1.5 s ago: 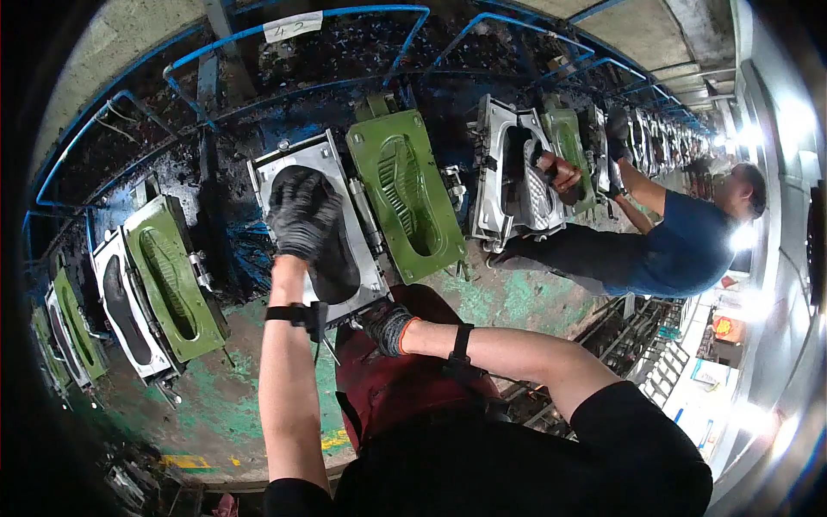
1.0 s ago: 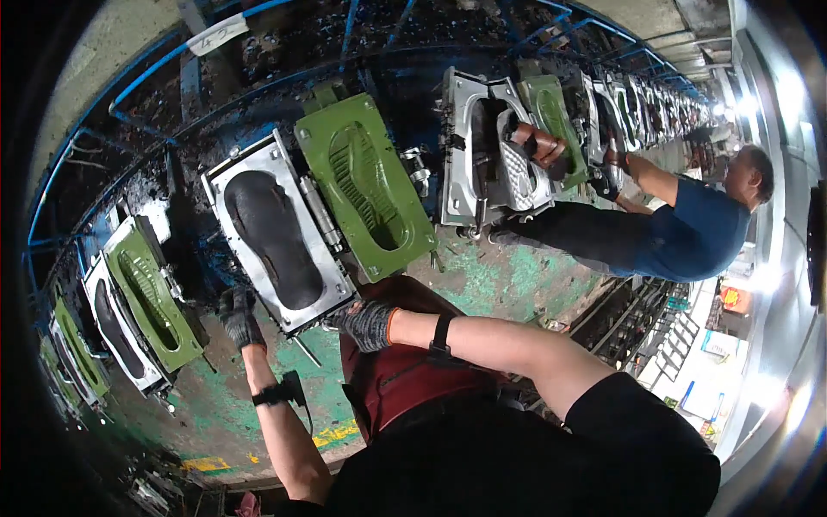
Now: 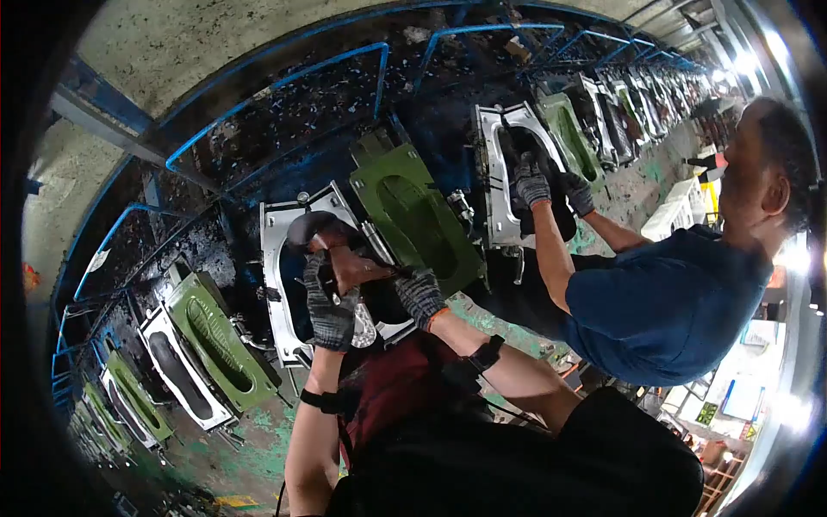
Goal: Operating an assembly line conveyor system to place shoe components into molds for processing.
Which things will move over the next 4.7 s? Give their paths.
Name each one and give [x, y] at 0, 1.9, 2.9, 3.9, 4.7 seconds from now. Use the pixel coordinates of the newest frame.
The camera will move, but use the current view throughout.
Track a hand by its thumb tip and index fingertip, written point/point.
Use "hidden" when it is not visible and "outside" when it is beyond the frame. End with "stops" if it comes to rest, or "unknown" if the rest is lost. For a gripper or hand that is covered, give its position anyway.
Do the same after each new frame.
brown shoe upper with black bottom: [339, 255] [321, 265] [336, 278] stops
silver hinged mold frame: [317, 278] [316, 281] [336, 281] [330, 289] [336, 282]
left hand: [339, 280]/[313, 253] [338, 340]/[320, 319] [349, 256]/[325, 229] [362, 263]/[327, 235] [292, 315]/[304, 317]
right hand: [386, 278]/[391, 278] [304, 308]/[303, 300] [380, 368]/[360, 331] [396, 382]/[398, 375] [407, 372]/[392, 358]

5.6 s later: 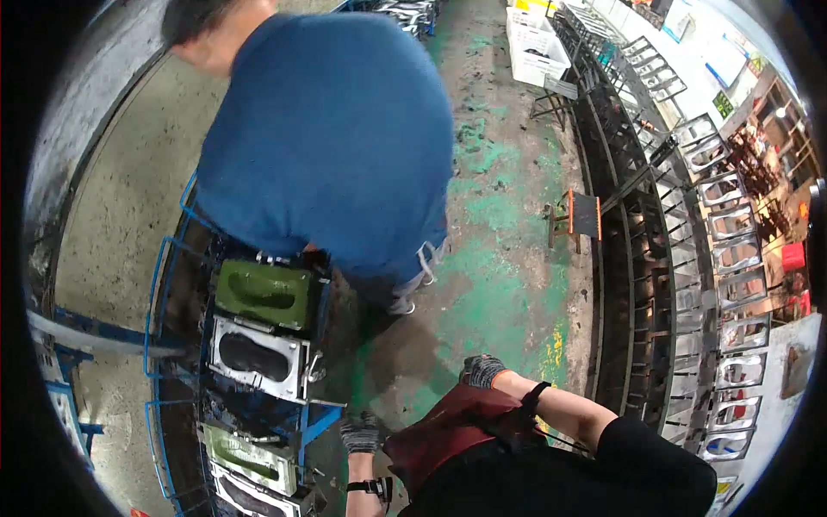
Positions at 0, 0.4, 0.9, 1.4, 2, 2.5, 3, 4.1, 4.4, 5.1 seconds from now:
brown shoe upper with black bottom: hidden [383, 18] [383, 18] [383, 18] [383, 18] outside [381, 11] [400, 12] [399, 16] outside
quilted silver sole insert: hidden [382, 27] [382, 27] [382, 27] [382, 27] [382, 27] [414, 20] hidden hidden hidden
left hand: [373, 414]/[370, 411] [503, 266]/[494, 269] [508, 142]/[504, 150] [438, 79]/[437, 83] outside outside [405, 4]/[398, 7] [401, 12]/[396, 17] [416, 8]/[410, 12] outside
right hand: [467, 378]/[471, 369] [539, 295]/[541, 296] [568, 183]/[567, 189] [487, 60]/[489, 65] [444, 1]/[445, 2] [422, 6]/[420, 6] [396, 1]/[397, 3] [411, 0]/[410, 2] [401, 2]/[396, 6] outside

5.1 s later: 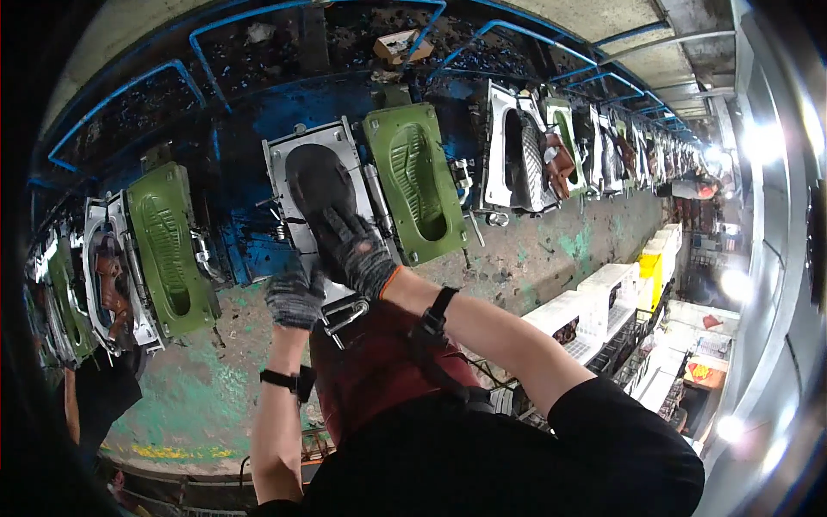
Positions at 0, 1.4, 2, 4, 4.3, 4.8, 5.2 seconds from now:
brown shoe upper with black bottom: [557, 164] [557, 164] [557, 164] [521, 145] [508, 161] [523, 163] [515, 152]
quilted silver sole insert: [531, 164] [531, 164] [531, 164] [535, 203] [523, 226] hidden hidden
left hand: [318, 280]/[298, 254] [256, 237]/[274, 236] [495, 225]/[493, 217] [519, 148]/[504, 138] [494, 164]/[485, 155] [516, 160]/[508, 158] [510, 132]/[500, 128]
right hand: [328, 269]/[319, 223] [376, 326]/[369, 317] [497, 242]/[498, 245] [543, 184]/[538, 181] [532, 204]/[532, 195] [539, 172]/[533, 175] [536, 173]/[534, 161]

